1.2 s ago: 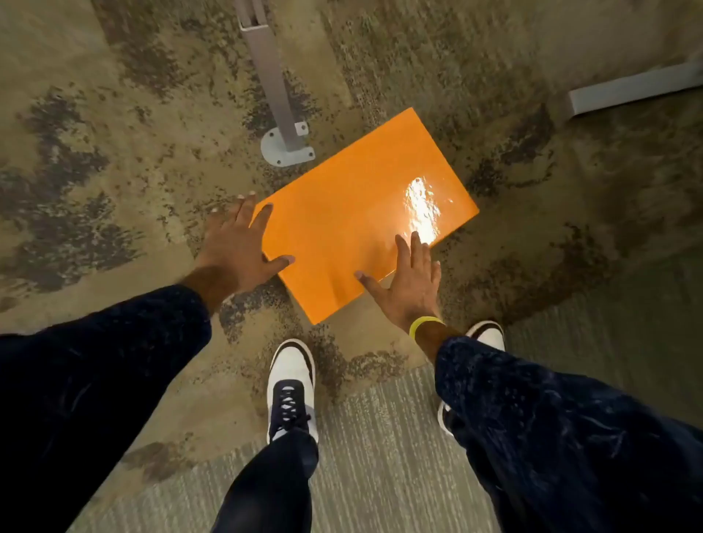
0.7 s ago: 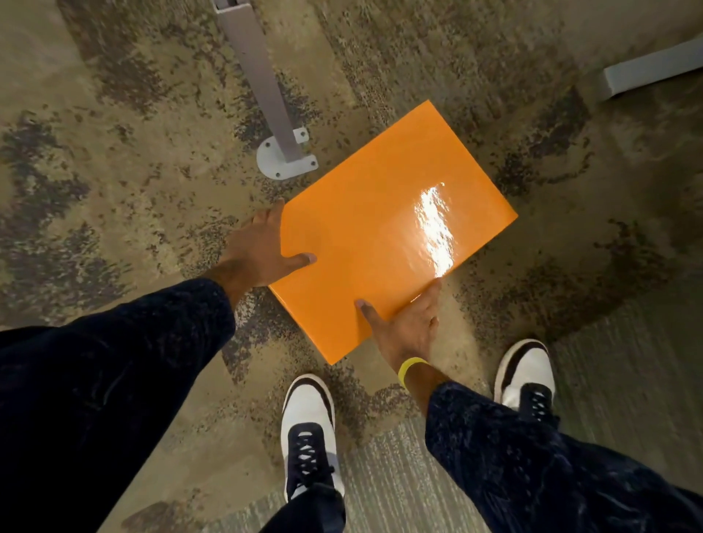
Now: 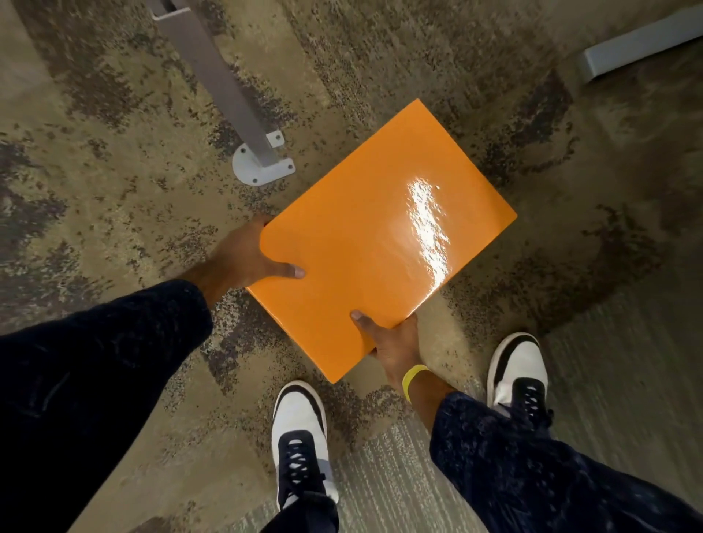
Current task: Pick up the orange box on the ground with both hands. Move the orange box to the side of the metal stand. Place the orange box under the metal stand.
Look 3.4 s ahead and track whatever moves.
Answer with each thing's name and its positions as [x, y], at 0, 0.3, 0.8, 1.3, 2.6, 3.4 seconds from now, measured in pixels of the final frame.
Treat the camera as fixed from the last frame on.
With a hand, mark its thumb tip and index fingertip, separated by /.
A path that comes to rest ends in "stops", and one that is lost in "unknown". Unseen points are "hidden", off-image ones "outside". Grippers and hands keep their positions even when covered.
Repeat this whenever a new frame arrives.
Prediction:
glossy orange box: [376, 240] [442, 241] [634, 252] outside outside outside
left hand: [304, 274]/[277, 226] [368, 275]/[338, 223] [553, 278]/[488, 216] [659, 216]/[590, 173] [641, 162]/[607, 110] [672, 173]/[682, 111]
right hand: [354, 315]/[389, 299] [419, 328]/[452, 307] [625, 348]/[605, 335] outside outside [662, 194]/outside

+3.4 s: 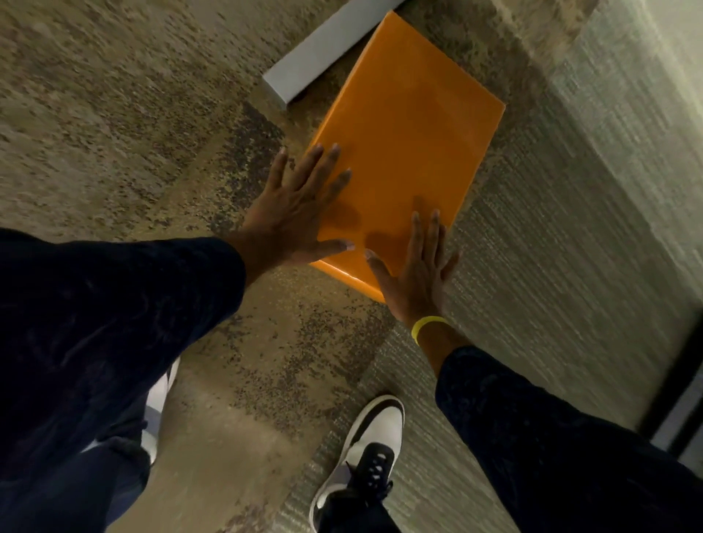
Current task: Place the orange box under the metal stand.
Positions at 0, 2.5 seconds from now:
glossy orange box: [400, 159] [410, 104]
left hand: [354, 241]/[343, 163] [324, 144]/[300, 84]
right hand: [365, 252]/[418, 214] [392, 191]/[443, 185]

